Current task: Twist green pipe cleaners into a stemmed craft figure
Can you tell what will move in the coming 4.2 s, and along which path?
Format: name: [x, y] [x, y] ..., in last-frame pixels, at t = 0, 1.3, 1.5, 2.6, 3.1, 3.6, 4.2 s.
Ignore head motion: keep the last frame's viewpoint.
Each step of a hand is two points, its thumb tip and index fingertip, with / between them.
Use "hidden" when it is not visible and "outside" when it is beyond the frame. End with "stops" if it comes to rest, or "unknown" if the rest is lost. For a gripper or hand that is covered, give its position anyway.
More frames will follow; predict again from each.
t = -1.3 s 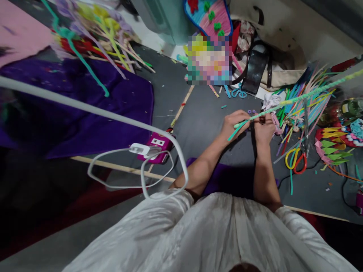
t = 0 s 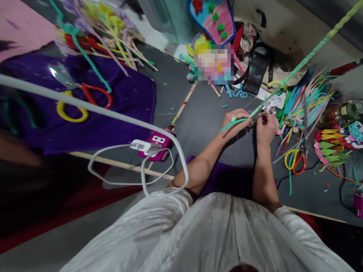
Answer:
green pipe cleaner figure with long stem and yellow crosspiece: [282, 85] [262, 67] [257, 66] [274, 78] [252, 63] [282, 89] [285, 95]
left hand: [254, 121]/[253, 122] [249, 115]/[247, 115] [248, 115]/[246, 115] [252, 119]/[250, 120] [248, 114]/[245, 114] [254, 120]/[252, 121] [255, 122]/[254, 124]

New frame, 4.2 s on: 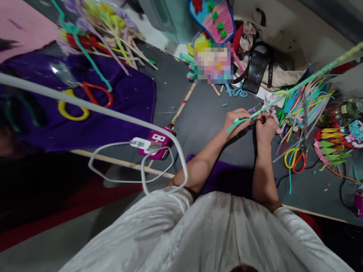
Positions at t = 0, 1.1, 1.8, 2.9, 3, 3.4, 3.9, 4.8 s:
green pipe cleaner figure with long stem and yellow crosspiece: [285, 94] [257, 65] [259, 65] [251, 61] [252, 61] [256, 64] [262, 62] [260, 65]
left hand: [254, 121]/[254, 122] [250, 114]/[248, 113] [251, 114]/[249, 114] [249, 112]/[248, 111] [249, 111]/[248, 109] [247, 108]/[246, 108] [249, 112]/[249, 111] [249, 111]/[249, 110]

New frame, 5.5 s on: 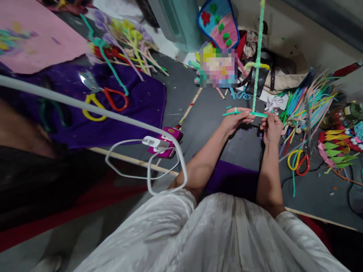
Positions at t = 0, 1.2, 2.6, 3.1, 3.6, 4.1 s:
green pipe cleaner figure with long stem and yellow crosspiece: [258, 66] [273, 71] [278, 77] [280, 75] [281, 74] [279, 76]
right hand: [269, 112]/[265, 115] [259, 113]/[261, 115] [258, 113]/[258, 116] [259, 112]/[259, 116] [255, 112]/[257, 116] [254, 113]/[255, 116]

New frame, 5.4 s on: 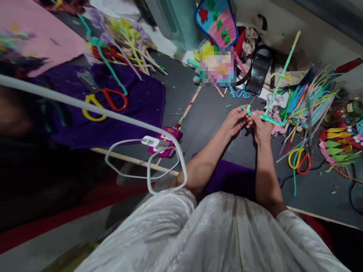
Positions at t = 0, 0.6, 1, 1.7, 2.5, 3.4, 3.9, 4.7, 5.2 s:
green pipe cleaner figure with long stem and yellow crosspiece: [282, 76] [280, 70] [276, 71] [275, 82] [285, 69] [286, 68] [265, 68] [278, 75] [276, 67]
right hand: [252, 113]/[254, 113] [253, 113]/[251, 115] [250, 114]/[250, 115] [253, 113]/[255, 114] [255, 112]/[254, 114] [251, 113]/[250, 114] [251, 115]/[248, 117] [252, 113]/[253, 114] [253, 114]/[250, 115]

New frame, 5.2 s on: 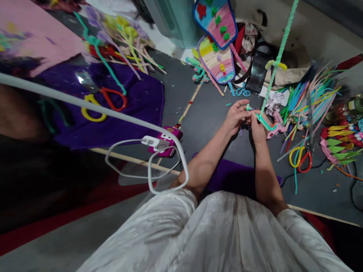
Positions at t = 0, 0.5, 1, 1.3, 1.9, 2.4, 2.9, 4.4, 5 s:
green pipe cleaner figure with long stem and yellow crosspiece: [276, 64] [246, 73] [283, 65] [286, 69] [276, 66] [268, 66] [285, 68] [261, 65] [225, 75]
left hand: [253, 113]/[248, 103] [252, 107]/[246, 111] [249, 104]/[247, 111] [249, 104]/[246, 111] [248, 105]/[244, 109] [250, 108]/[249, 109] [251, 108]/[248, 111] [252, 108]/[247, 112] [250, 111]/[245, 109]

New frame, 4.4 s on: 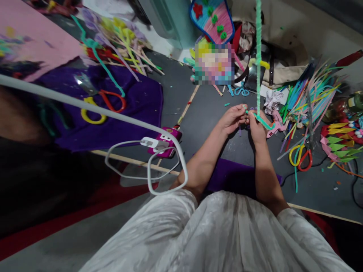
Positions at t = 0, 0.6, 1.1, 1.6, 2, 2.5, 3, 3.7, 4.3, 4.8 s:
green pipe cleaner figure with long stem and yellow crosspiece: [259, 63] [223, 74] [261, 64] [274, 68] [272, 69] [269, 65] [269, 64] [276, 67] [268, 64] [269, 63]
right hand: [251, 113]/[247, 113] [249, 115]/[246, 117] [251, 112]/[250, 115] [251, 113]/[252, 114] [250, 113]/[252, 114] [250, 113]/[247, 116] [249, 113]/[247, 115] [250, 112]/[251, 114] [267, 107]/[261, 112] [264, 107]/[260, 113]

